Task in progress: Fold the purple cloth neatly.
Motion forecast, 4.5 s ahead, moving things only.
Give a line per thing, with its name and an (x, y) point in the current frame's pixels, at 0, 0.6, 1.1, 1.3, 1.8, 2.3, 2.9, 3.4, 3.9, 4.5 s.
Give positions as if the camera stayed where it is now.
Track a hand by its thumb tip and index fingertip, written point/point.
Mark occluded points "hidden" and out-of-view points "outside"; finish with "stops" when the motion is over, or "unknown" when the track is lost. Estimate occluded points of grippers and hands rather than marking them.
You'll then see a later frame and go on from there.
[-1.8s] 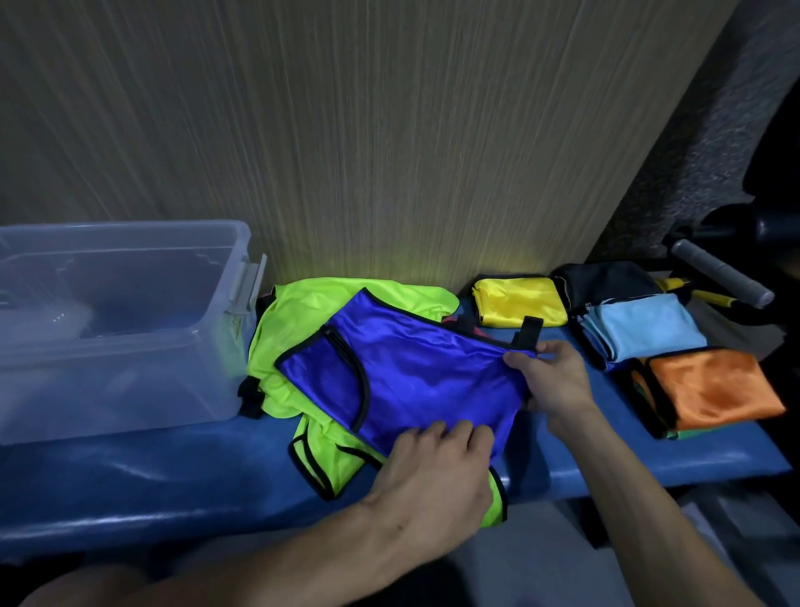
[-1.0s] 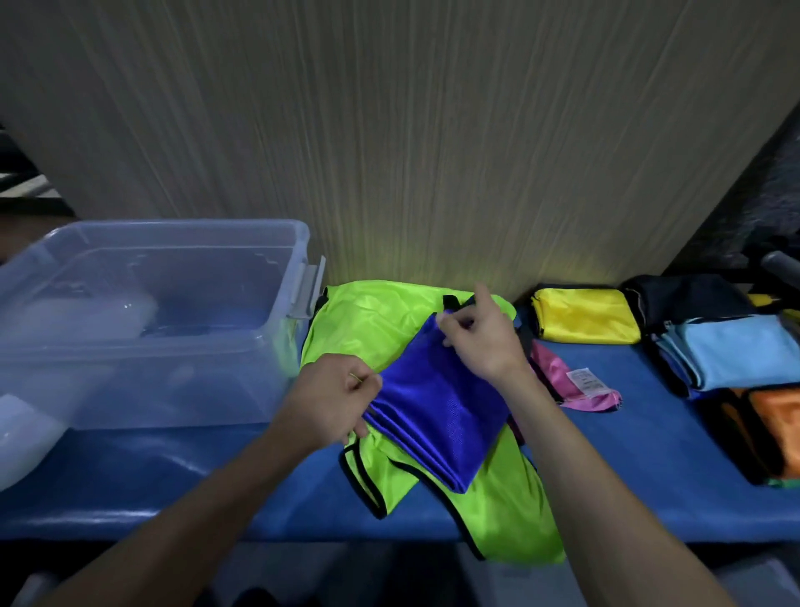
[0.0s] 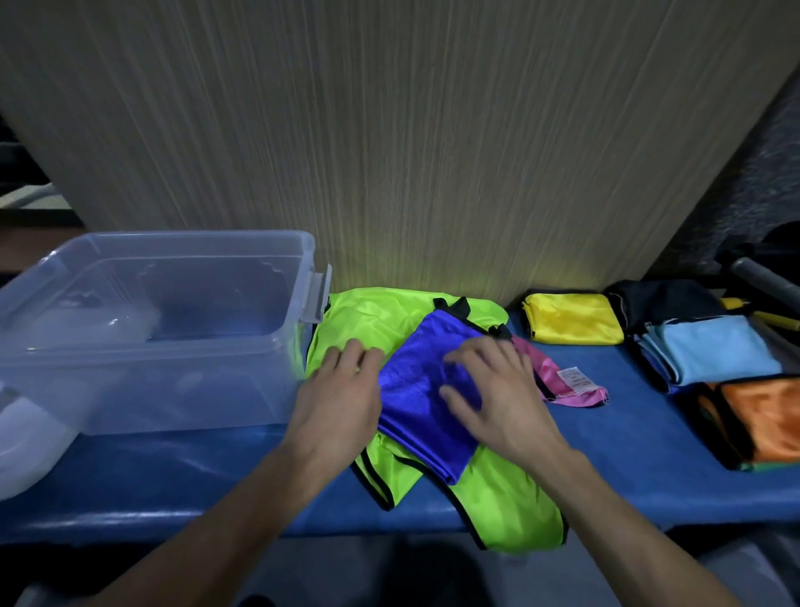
purple satin vest: (431, 390) (447, 376) (451, 374) (451, 373) (452, 356) (498, 388) (438, 376) stops
left hand: (375, 388)/(380, 368) (414, 432)/(429, 409) (412, 427)/(433, 415) (409, 427)/(433, 416) (411, 402)/(426, 385) (436, 272)/(445, 272) (408, 307)/(397, 292) (430, 392)/(454, 395) (454, 436)/(475, 418) (455, 438)/(481, 419)
right hand: (445, 387)/(451, 361) (450, 468)/(448, 454) (458, 481)/(429, 444) (480, 491)/(419, 437) (473, 390)/(465, 385) (581, 275)/(589, 250) (470, 362)/(481, 318) (468, 500)/(467, 463) (478, 473)/(483, 477) (504, 488)/(471, 470)

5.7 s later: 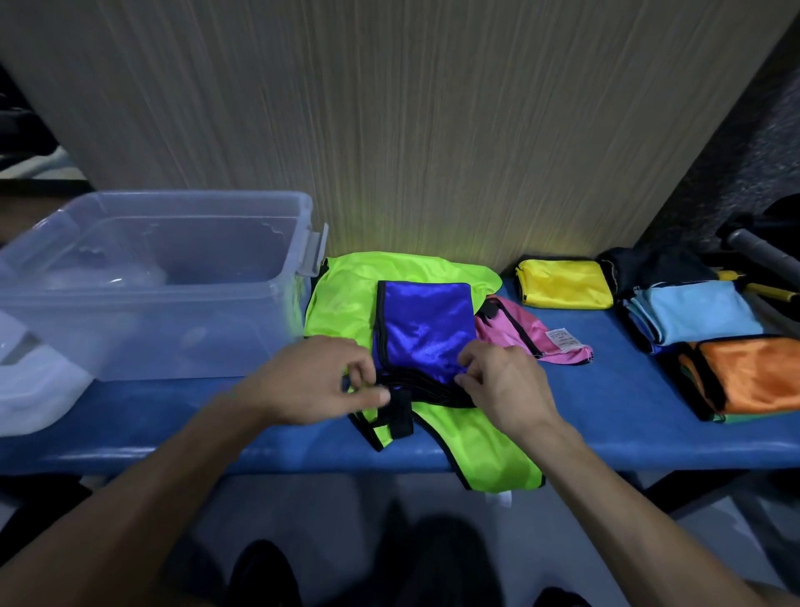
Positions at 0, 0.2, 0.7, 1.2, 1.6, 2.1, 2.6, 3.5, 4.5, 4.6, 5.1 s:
purple satin vest: (425, 335) (424, 338) (428, 333) (427, 333) (425, 333) (423, 331) (427, 353) (424, 345) (436, 339) (435, 339) (430, 328)
left hand: (390, 394)/(367, 388) (393, 424)/(372, 406) (424, 436)/(401, 405) (392, 380)/(390, 379) (393, 357)/(391, 347) (383, 390)/(395, 358) (386, 353)/(358, 379) (385, 308)/(370, 345) (416, 342)/(418, 304) (416, 343)/(418, 305) (398, 323)/(416, 289)
right hand: (456, 372)/(459, 361) (446, 387)/(452, 373) (445, 412)/(440, 379) (448, 405)/(414, 364) (455, 411)/(439, 363) (461, 387)/(447, 353) (465, 368)/(460, 361) (461, 318)/(475, 328) (458, 302)/(468, 319) (456, 303)/(465, 318) (444, 290)/(449, 295)

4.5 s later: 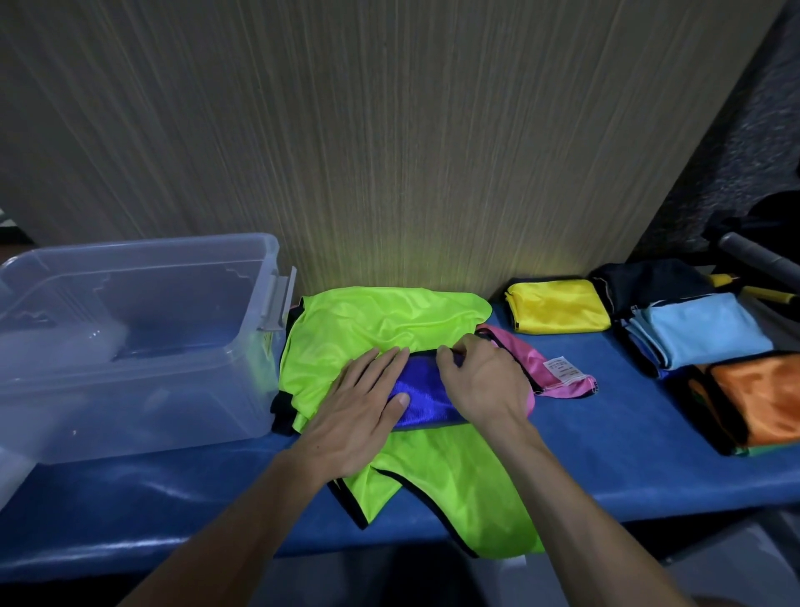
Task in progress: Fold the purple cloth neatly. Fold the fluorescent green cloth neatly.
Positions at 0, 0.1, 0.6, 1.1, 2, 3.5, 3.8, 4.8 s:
purple satin vest: (424, 389) (422, 389) (417, 381) (512, 368) (605, 286) (568, 308) stops
fluorescent green vest: (388, 340) (388, 340) (388, 340) (388, 340) (388, 340) (388, 340) (399, 405) (367, 404)
left hand: (403, 391)/(402, 347) (402, 392)/(402, 348) (381, 373)/(398, 330) (462, 332)/(468, 347) (567, 282)/(578, 270) (394, 474)/(394, 414) (372, 475)/(388, 434) (178, 358)/(224, 355)
right hand: (445, 342)/(458, 357) (444, 343)/(455, 357) (428, 332)/(435, 338) (506, 313)/(515, 317) (582, 339)/(584, 299) (477, 408)/(488, 394) (480, 588)/(447, 454) (570, 347)/(551, 348)

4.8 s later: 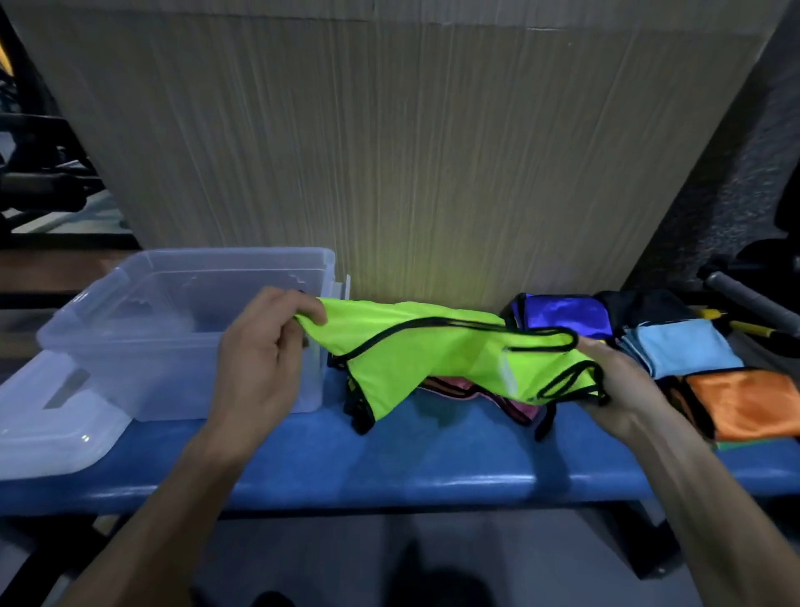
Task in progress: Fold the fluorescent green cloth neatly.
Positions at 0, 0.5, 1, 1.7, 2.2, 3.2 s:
fluorescent green vest: (431, 350) (421, 366) (426, 380) (467, 329) (436, 434) (442, 499)
left hand: (287, 326)/(323, 324) (365, 323)/(367, 315) (362, 308)/(357, 318) unknown
right hand: (567, 347)/(552, 345) (474, 441)/(479, 385) (543, 354)/(553, 392) outside (732, 83)/(745, 32) outside

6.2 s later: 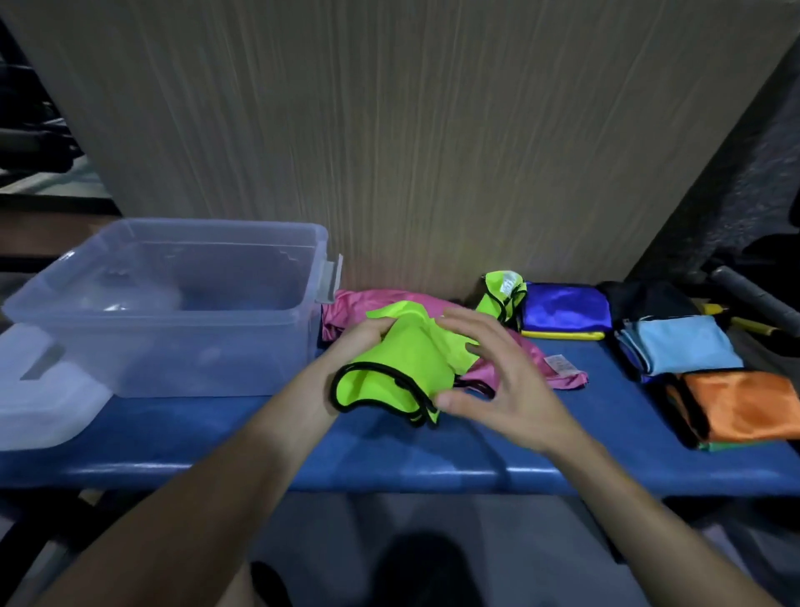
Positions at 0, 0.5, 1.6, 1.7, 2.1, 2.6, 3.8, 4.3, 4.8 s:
fluorescent green vest: (412, 357) (416, 351) (417, 421) (417, 419) (414, 425) (409, 426) (502, 263) (397, 271) (480, 326)
left hand: (401, 326)/(403, 334) (397, 326)/(408, 334) (421, 336)/(431, 336) (420, 334)/(430, 330) (421, 334)/(434, 321) (415, 338)/(428, 324) (294, 301)/(279, 316) unknown
right hand: (430, 396)/(434, 329) (453, 374)/(447, 361) (433, 339)/(444, 327) (441, 341)/(457, 333) (441, 341)/(452, 335) (435, 352)/(447, 349) outside outside outside

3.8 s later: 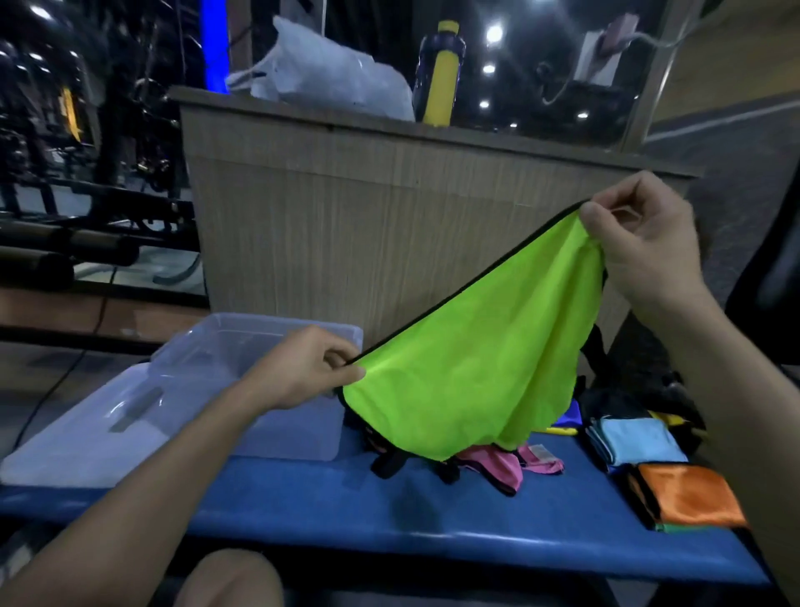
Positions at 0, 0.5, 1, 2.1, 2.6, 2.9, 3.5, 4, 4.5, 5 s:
fluorescent green vest: (488, 357) (447, 353) (477, 389) (485, 403) (478, 370) (480, 399) (456, 438) (432, 454) (447, 458) (536, 426)
left hand: (365, 373)/(356, 381) (375, 219)/(349, 228) (352, 256)/(356, 240) (359, 274)/(375, 266) (321, 201)/(329, 185) (329, 227)/(345, 212) (414, 291)/(420, 283) (447, 308)/(455, 298) (427, 282)/(450, 281) (482, 357)/(485, 314)
right hand: (582, 206)/(595, 208) (660, 178)/(667, 184) (637, 232)/(646, 231) (636, 245)/(646, 243) (721, 206)/(737, 221) (693, 236)/(706, 244) (534, 302)/(542, 294) (454, 309)/(453, 300) (485, 307)/(475, 290) (553, 267)/(534, 252)

